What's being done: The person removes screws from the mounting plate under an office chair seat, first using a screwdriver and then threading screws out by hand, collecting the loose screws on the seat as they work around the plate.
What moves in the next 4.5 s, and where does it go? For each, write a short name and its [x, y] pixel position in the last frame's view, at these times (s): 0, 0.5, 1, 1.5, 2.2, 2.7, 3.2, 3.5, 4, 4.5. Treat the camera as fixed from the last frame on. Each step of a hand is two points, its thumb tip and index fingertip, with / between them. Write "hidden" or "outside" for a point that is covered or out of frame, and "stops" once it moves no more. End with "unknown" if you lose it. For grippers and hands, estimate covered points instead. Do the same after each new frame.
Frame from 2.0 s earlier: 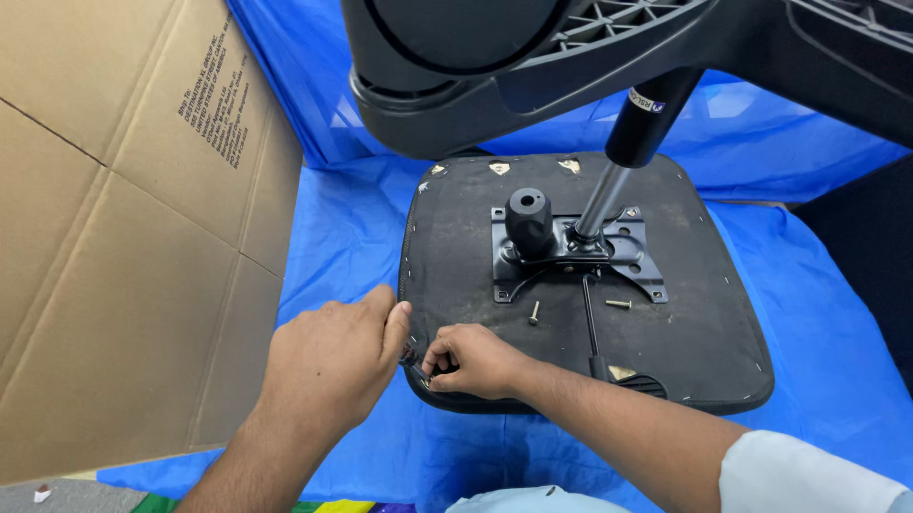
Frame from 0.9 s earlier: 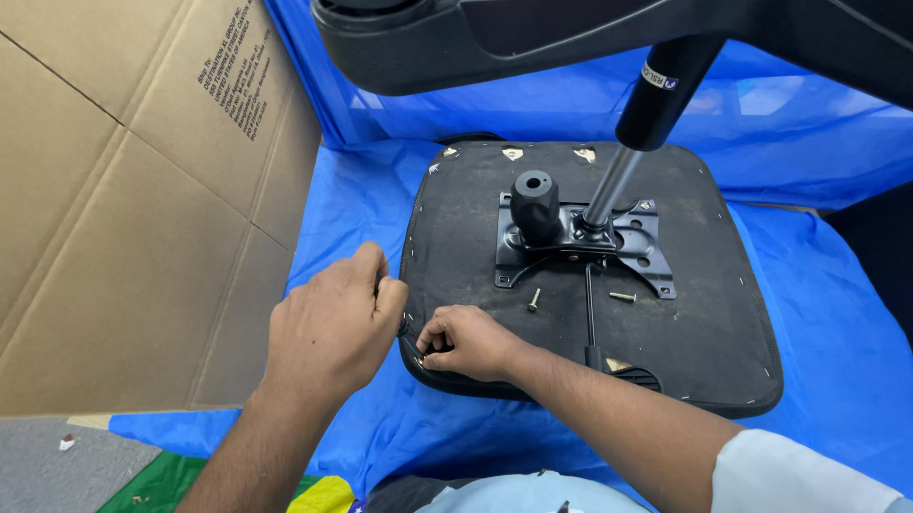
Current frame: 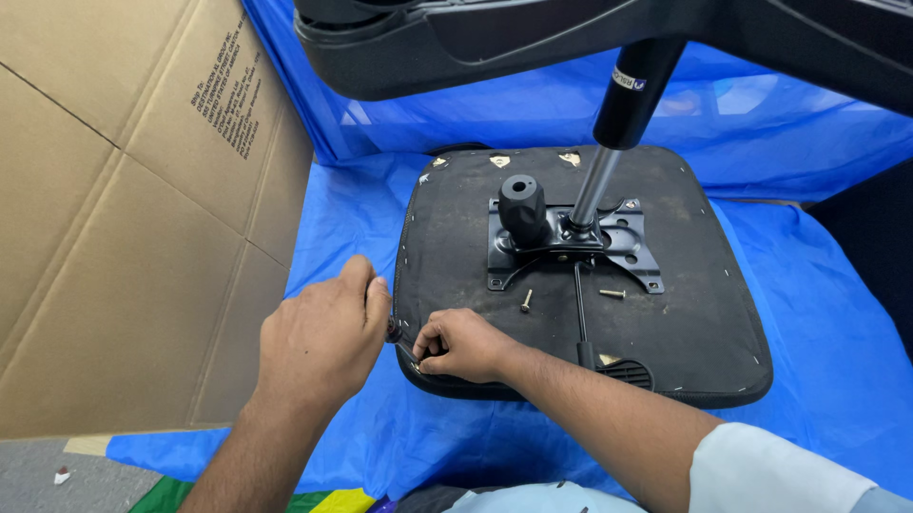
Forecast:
left hand: [375, 284]/[357, 300] [370, 288]/[346, 308] [372, 290]/[351, 313] [362, 295]/[344, 310] [371, 293]/[358, 282] [373, 291]/[364, 291] [372, 292]/[362, 300] [361, 285]/[358, 303] [366, 294]/[355, 299] [358, 301]/[348, 305]

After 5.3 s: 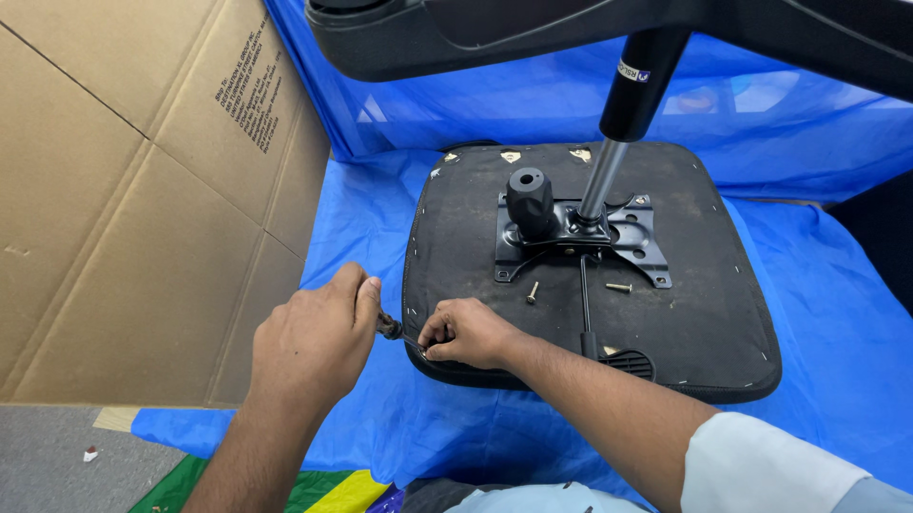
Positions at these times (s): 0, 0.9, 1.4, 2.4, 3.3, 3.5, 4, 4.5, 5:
left hand: [369, 284]/[355, 304] [386, 277]/[373, 301] [385, 283]/[376, 293] [377, 278]/[373, 281] [372, 282]/[362, 277] [376, 275]/[358, 295] [372, 278]/[362, 281] [378, 282]/[367, 286] [383, 281]/[372, 289]

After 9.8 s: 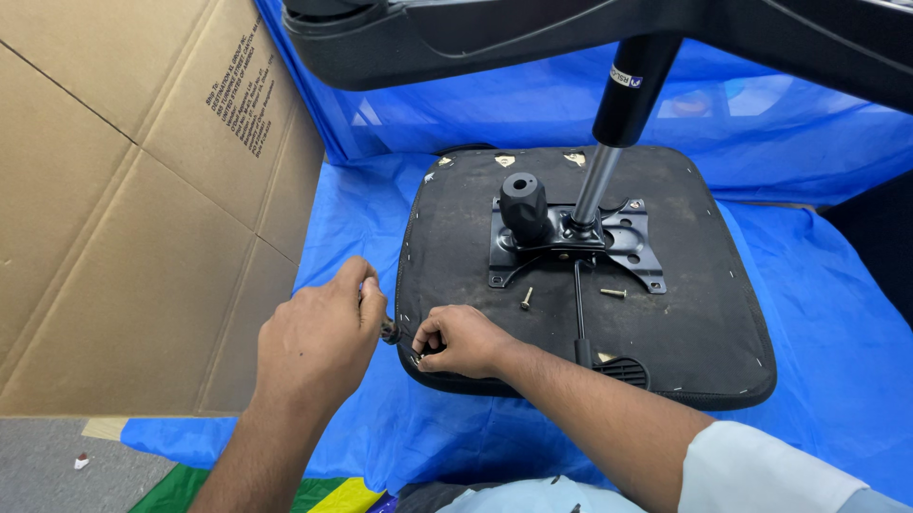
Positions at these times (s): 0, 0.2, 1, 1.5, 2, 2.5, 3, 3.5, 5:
screwdriver with a patterned handle: [388, 329] [392, 330] [394, 326] [393, 330] [402, 333] [407, 334] stops
left hand: [369, 285]/[361, 296] [372, 287]/[366, 297] [374, 280]/[369, 293] [373, 285]/[367, 295] [384, 285]/[377, 292] [399, 280]/[390, 282] [403, 273]/[396, 273] [401, 273]/[390, 280] [402, 278]/[390, 283]

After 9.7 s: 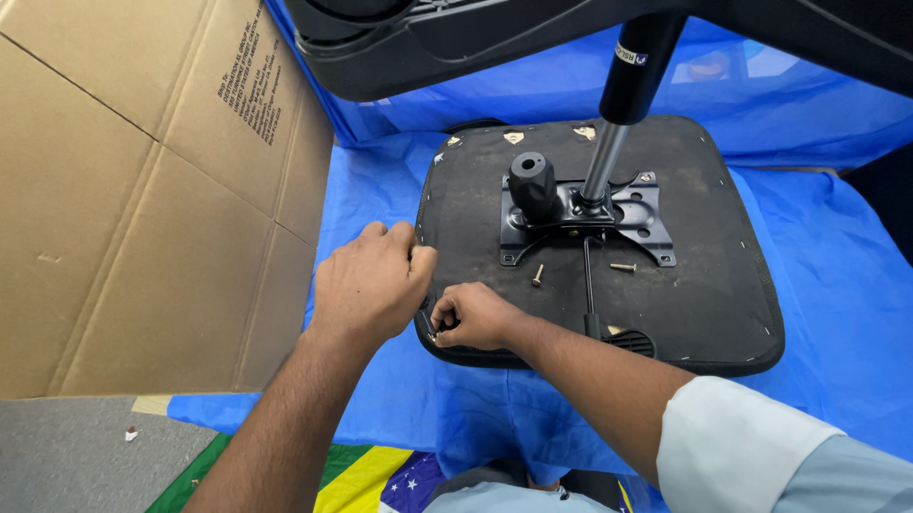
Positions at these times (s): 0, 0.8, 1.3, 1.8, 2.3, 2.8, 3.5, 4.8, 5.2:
screwdriver with a patterned handle: [424, 311] [419, 302] [402, 302] [395, 300] [398, 304] [399, 303] [384, 302] [364, 268] [383, 268]
left hand: [418, 246]/[404, 252] [414, 241]/[403, 248] [393, 248]/[384, 251] [385, 251]/[376, 262] [385, 261]/[376, 263] [386, 260]/[381, 263] [372, 255]/[362, 269] [337, 227]/[331, 244] [360, 273]/[374, 269]

